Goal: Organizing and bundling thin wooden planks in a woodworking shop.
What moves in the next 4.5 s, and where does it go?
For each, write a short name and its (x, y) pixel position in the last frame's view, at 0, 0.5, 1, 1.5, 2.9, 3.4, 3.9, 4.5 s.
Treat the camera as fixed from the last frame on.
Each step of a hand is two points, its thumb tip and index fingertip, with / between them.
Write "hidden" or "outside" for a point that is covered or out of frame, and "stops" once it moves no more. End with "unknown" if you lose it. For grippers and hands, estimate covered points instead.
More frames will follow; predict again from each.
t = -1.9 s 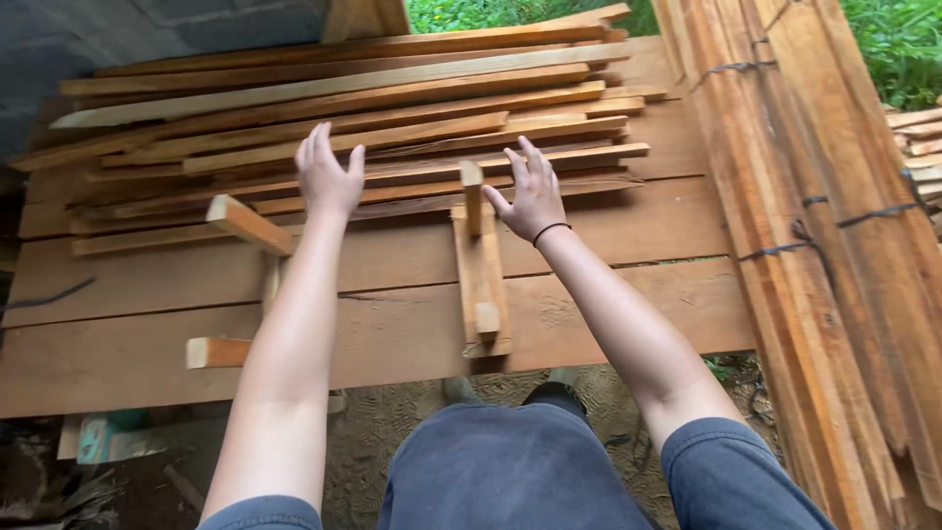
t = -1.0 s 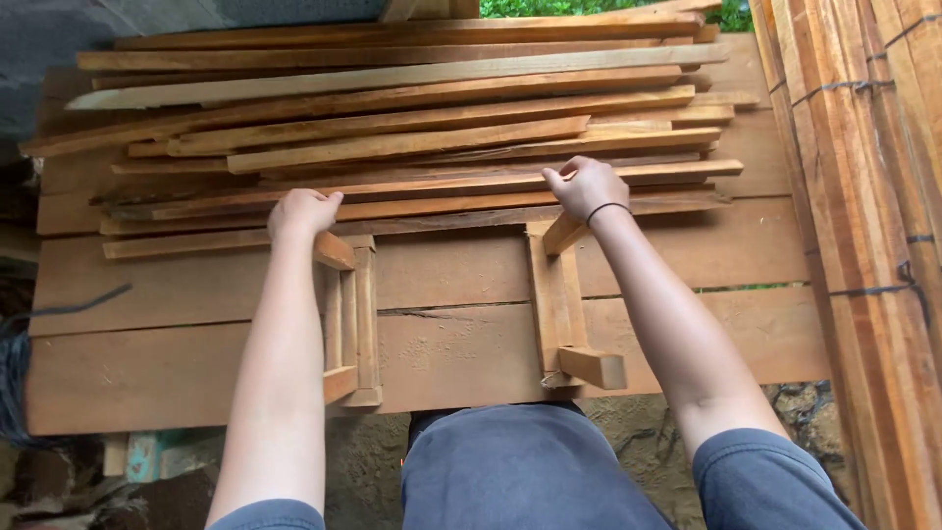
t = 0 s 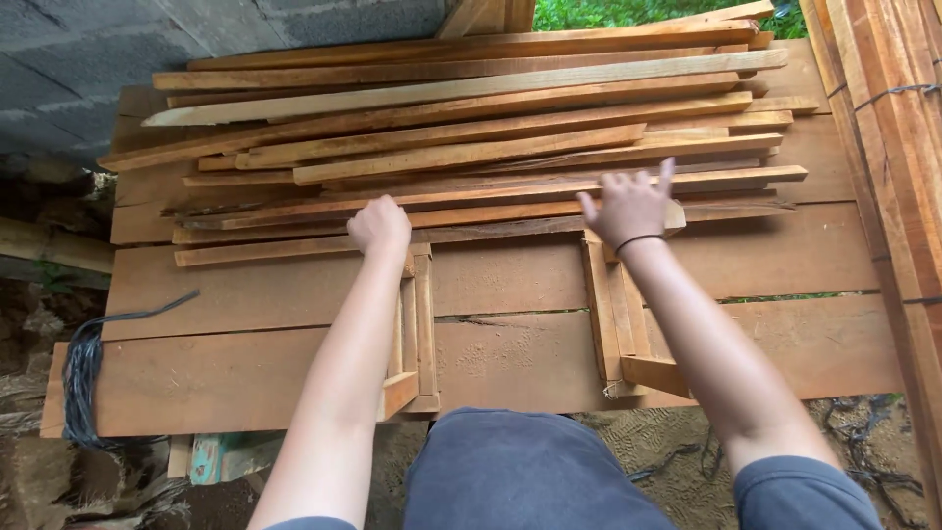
long thin plank with dark bark edge and tip: (493, 196) (505, 197) (505, 203) (503, 232) (509, 287) (515, 288) (519, 299) (519, 301)
left hand: (395, 215)/(394, 222) (468, 211)/(447, 188) (457, 216)/(450, 191) (477, 260)/(467, 230) (485, 295)/(470, 286) (493, 303)/(478, 286) (494, 309)/(471, 303) (486, 306)/(473, 299)
right hand: (588, 197)/(607, 187) (530, 217)/(540, 187) (540, 207)/(550, 183) (543, 251)/(556, 222) (537, 286)/(543, 285) (525, 297)/(543, 280) (519, 305)/(540, 294) (517, 302)/(533, 291)

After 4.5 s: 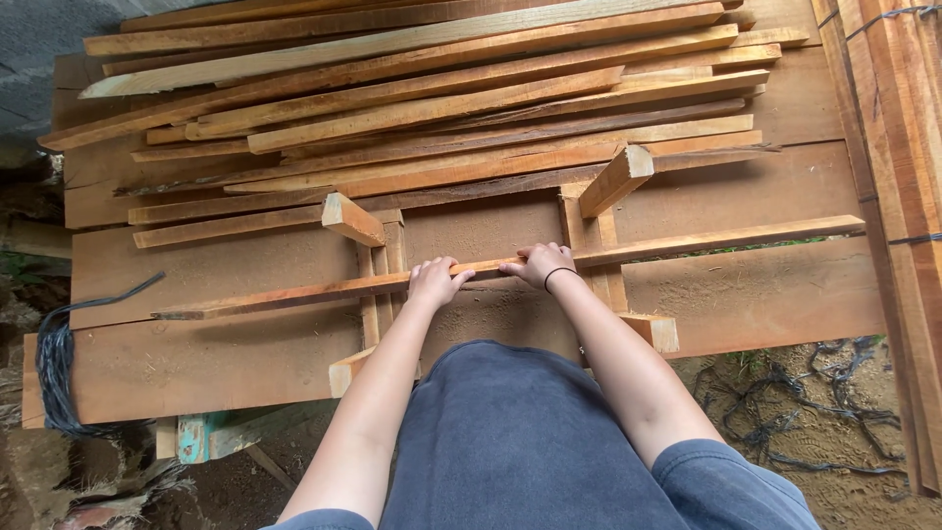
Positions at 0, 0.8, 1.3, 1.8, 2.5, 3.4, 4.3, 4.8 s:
long thin plank with dark bark edge and tip: (503, 266) (498, 297) (497, 299) (500, 317) (511, 318) (519, 295) stops
short orange slat: (480, 171) (480, 171) (480, 171) (480, 171) (480, 171) (487, 163) (482, 130) (482, 130)
left hand: (469, 273)/(456, 268) (466, 310)/(452, 293) (465, 303)/(457, 292) (464, 331)/(455, 311) (479, 306)/(458, 322) (433, 196)/(426, 177) (455, 191)/(430, 176) (427, 144)/(419, 111)
right hand: (500, 267)/(517, 256) (504, 304)/(521, 286) (506, 297)/(517, 285) (515, 325)/(530, 304) (514, 306)/(527, 302) (516, 182)/(523, 160) (506, 171)/(519, 154) (501, 128)/(513, 91)

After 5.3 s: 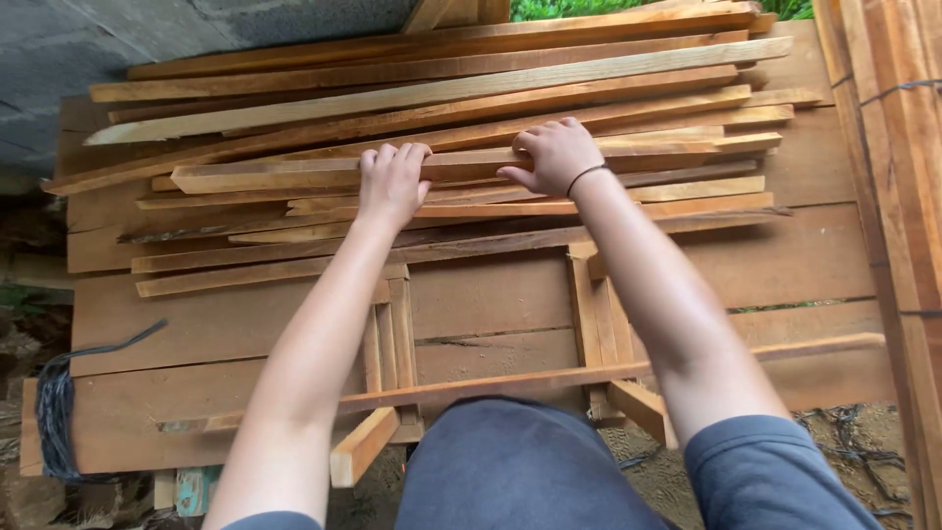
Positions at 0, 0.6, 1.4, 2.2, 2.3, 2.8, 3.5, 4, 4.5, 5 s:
short yellowish plank: (449, 163) (474, 295) (482, 300) (479, 315) (477, 324) (474, 334) (474, 355) (475, 360) (480, 374) (480, 374)
left hand: (427, 189)/(424, 154) (433, 314)/(429, 294) (455, 312)/(455, 301) (469, 324)/(457, 309) (463, 336)/(454, 321) (469, 338)/(453, 324) (468, 356)/(452, 345) (470, 372)/(449, 341) (469, 393)/(452, 362) (470, 391)/(454, 363)
right hand: (505, 171)/(523, 151) (513, 306)/(523, 290) (519, 302)/(527, 292) (510, 325)/(522, 302) (516, 335)/(527, 311) (499, 334)/(519, 320) (502, 351)/(520, 337) (501, 369)/(517, 338) (509, 392)/(520, 352) (509, 387)/(522, 351)

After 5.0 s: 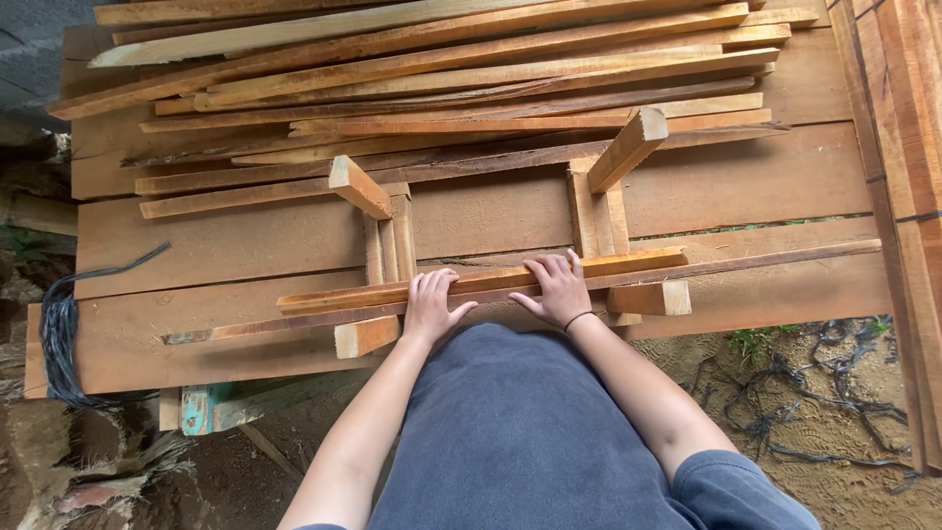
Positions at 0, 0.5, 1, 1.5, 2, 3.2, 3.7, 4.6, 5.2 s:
long orange-brown plank: (395, 40) (395, 40) (395, 40) (395, 40) (438, 35) (476, 144) (459, 152) (463, 222) (463, 221)
short orange slat: (483, 124) (483, 124) (483, 124) (486, 118) (476, 87) stops
left hand: (473, 305)/(458, 278) (474, 308)/(459, 282) (471, 259)/(457, 264) (455, 153)/(452, 136) (439, 58)/(424, 30) (466, 157)/(457, 146) (476, 159)/(462, 161) (485, 219)/(471, 219) (482, 226)/(463, 224)
right hand: (512, 296)/(526, 262) (522, 305)/(526, 272) (502, 252)/(527, 254) (511, 142)/(512, 124) (494, 37)/(510, 7) (542, 153)/(557, 142) (536, 165)/(545, 157) (532, 232)/(540, 222) (520, 218)/(535, 210)

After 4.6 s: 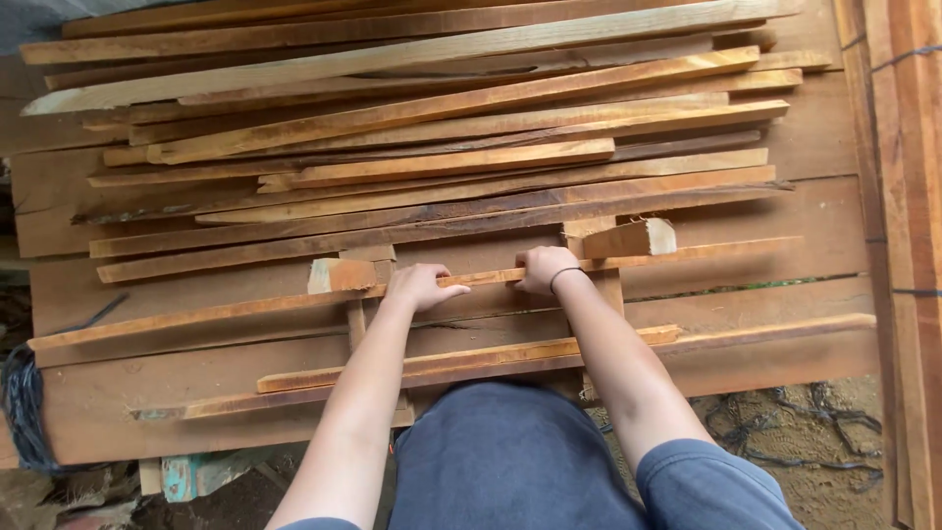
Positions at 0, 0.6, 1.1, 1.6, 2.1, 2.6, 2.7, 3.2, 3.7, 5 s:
long orange-brown plank: (442, 284) (441, 290) (436, 300) (433, 309) (429, 325) (424, 340) (425, 340) (436, 330) (429, 340) (433, 341)
left hand: (464, 289)/(450, 281) (462, 292)/(442, 282) (458, 302)/(437, 290) (460, 298)/(438, 290) (447, 306)/(435, 305) (442, 315)/(429, 326) (441, 317)/(430, 327) (445, 319)/(428, 309) (439, 320)/(425, 327) (443, 322)/(429, 325)
right hand: (515, 288)/(522, 272) (501, 284)/(517, 269) (506, 296)/(523, 276) (499, 296)/(513, 283) (507, 305)/(523, 297) (501, 324)/(523, 315) (501, 329)/(524, 316) (503, 325)/(520, 299) (502, 325)/(524, 313) (508, 323)/(524, 310)

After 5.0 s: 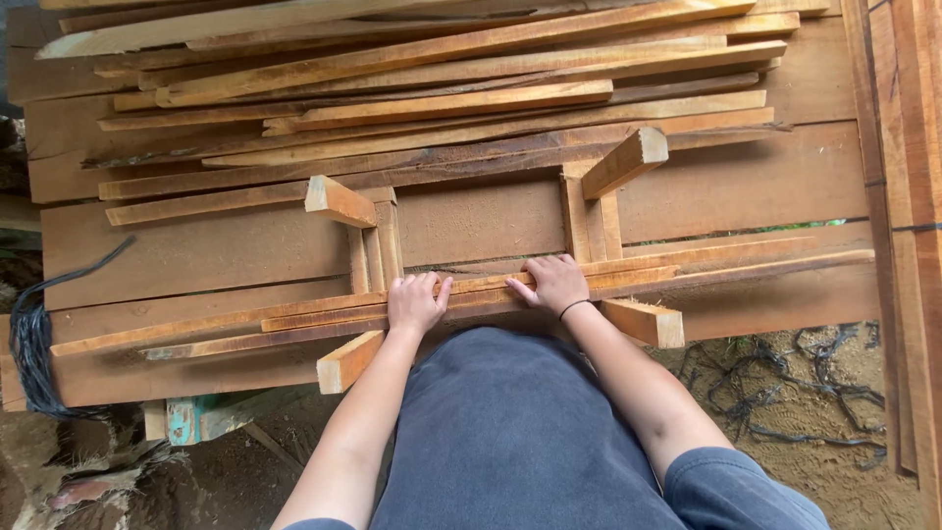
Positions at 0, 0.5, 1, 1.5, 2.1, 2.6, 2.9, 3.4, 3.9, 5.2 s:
medium golden-yellow plank: (456, 49) (456, 49) (452, 63) (455, 44) (479, 174) (489, 201) (481, 218) (481, 215) (475, 238) (478, 261)
left hand: (448, 282)/(435, 288) (457, 205)/(454, 210) (433, 93)/(419, 68) (410, 72)/(404, 45) (405, 207)/(402, 187) (429, 226)/(430, 216) (424, 238)/(437, 226) (453, 222)/(441, 214) (446, 256)/(431, 235) (449, 262)/(435, 257)
right hand: (512, 282)/(528, 272) (501, 183)/(506, 187) (526, 77)/(538, 48) (519, 64)/(560, 58) (537, 186)/(543, 159) (523, 213)/(529, 195) (519, 227)/(524, 214) (508, 216)/(518, 206) (513, 248)/(528, 225) (515, 254)/(528, 247)

